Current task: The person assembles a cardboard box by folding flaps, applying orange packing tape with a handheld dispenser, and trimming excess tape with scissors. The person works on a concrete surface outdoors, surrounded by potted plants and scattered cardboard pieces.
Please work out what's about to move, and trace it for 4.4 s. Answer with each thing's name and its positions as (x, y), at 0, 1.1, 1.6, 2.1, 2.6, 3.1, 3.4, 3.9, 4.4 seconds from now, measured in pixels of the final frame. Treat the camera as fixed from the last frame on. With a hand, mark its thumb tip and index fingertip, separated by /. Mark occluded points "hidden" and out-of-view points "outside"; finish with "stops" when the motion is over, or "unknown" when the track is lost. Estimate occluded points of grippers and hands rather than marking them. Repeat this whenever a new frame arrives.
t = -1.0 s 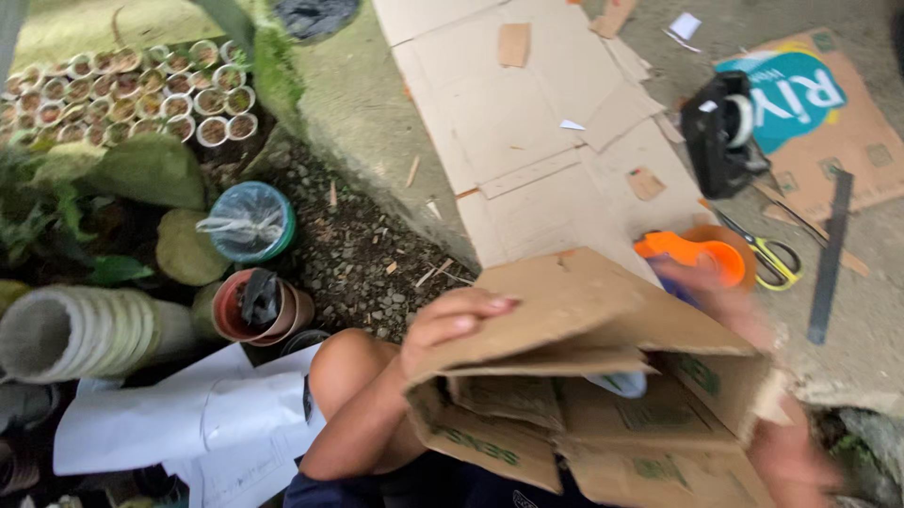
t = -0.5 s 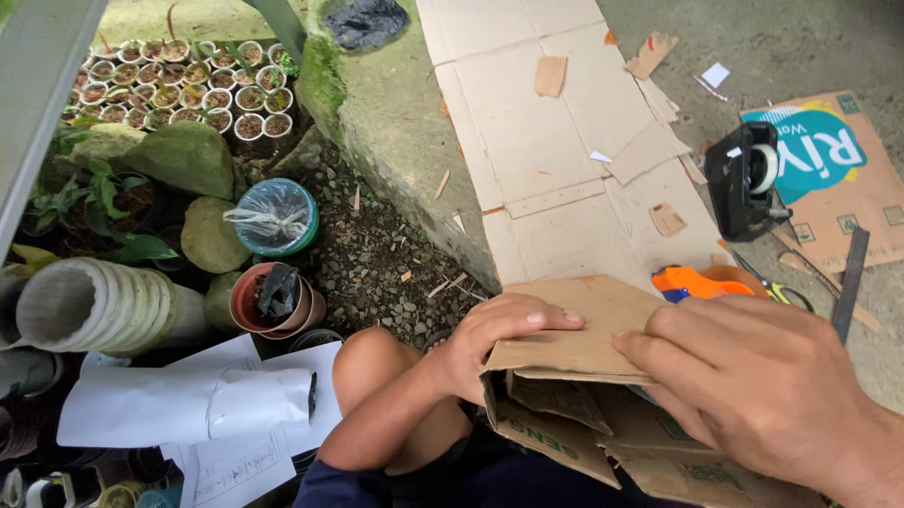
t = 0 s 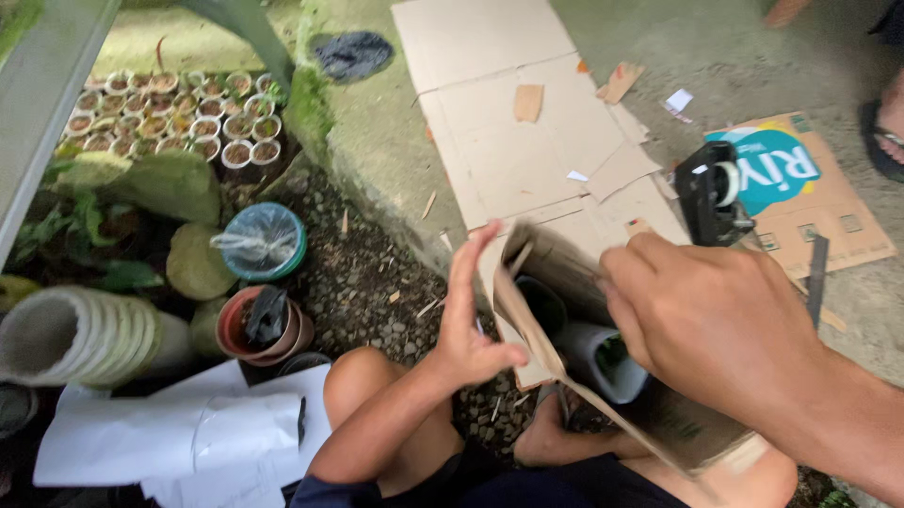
folded brown cardboard box: (600, 353) (612, 286) (634, 327) (648, 336) (658, 369) (660, 373) (672, 388) (650, 400) (603, 330)
left hand: (530, 371)/(481, 235) (504, 284)/(556, 213) (563, 287)/(639, 234) (640, 290)/(614, 262) (662, 280)/(656, 270) (663, 296)/(661, 287) (709, 295)/(698, 291) (701, 300)/(697, 292) (697, 272)/(695, 267)
right hand: (616, 301)/(633, 289) (699, 249)/(746, 138) (704, 264)/(656, 244) (686, 269)/(671, 229) (770, 290)/(761, 263) (762, 325)/(756, 285) (782, 340)/(778, 311) (779, 337)/(763, 287) (815, 308)/(795, 284)

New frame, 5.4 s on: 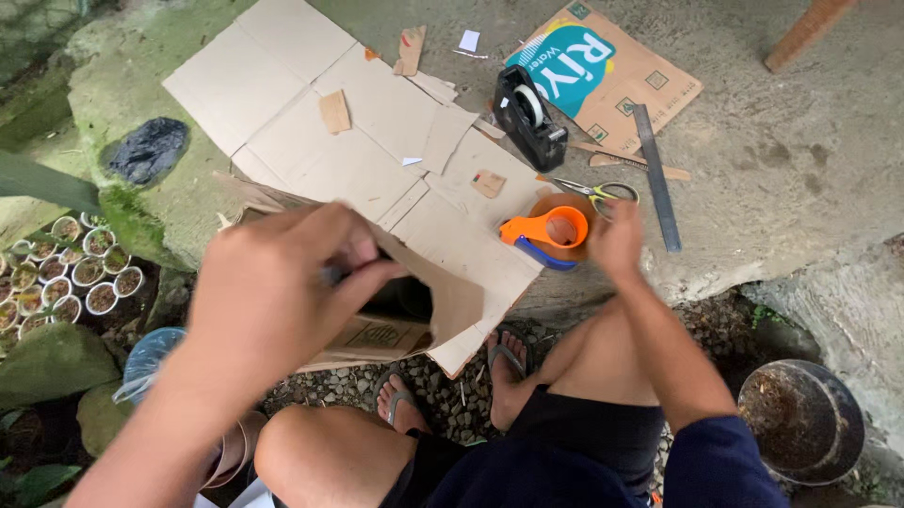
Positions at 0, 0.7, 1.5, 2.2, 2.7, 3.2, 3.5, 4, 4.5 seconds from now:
folded brown cardboard box: (388, 289) (347, 253) (372, 243) (456, 296) (419, 265) (433, 279) (441, 279) (430, 286) (428, 304)
yellow-handled scissors: (593, 192) (591, 181) (472, 288) (532, 420) (542, 407) (582, 462) (552, 440) (561, 436) (561, 439)
left hand: (388, 272)/(357, 246) (436, 346)/(441, 318) (426, 362)/(465, 360) (454, 306)/(464, 286) (433, 266)/(443, 248) (453, 285)/(464, 271) (466, 295)/(477, 282) (479, 309)/(491, 301) (464, 290)/(474, 282)
right hand: (599, 205)/(605, 187) (607, 185)/(609, 172) (535, 340)/(543, 273) (532, 420)/(552, 374) (556, 432)/(572, 391) outside/(632, 467) (581, 507)/(618, 467) (579, 480)/(621, 479) (574, 476)/(616, 471)

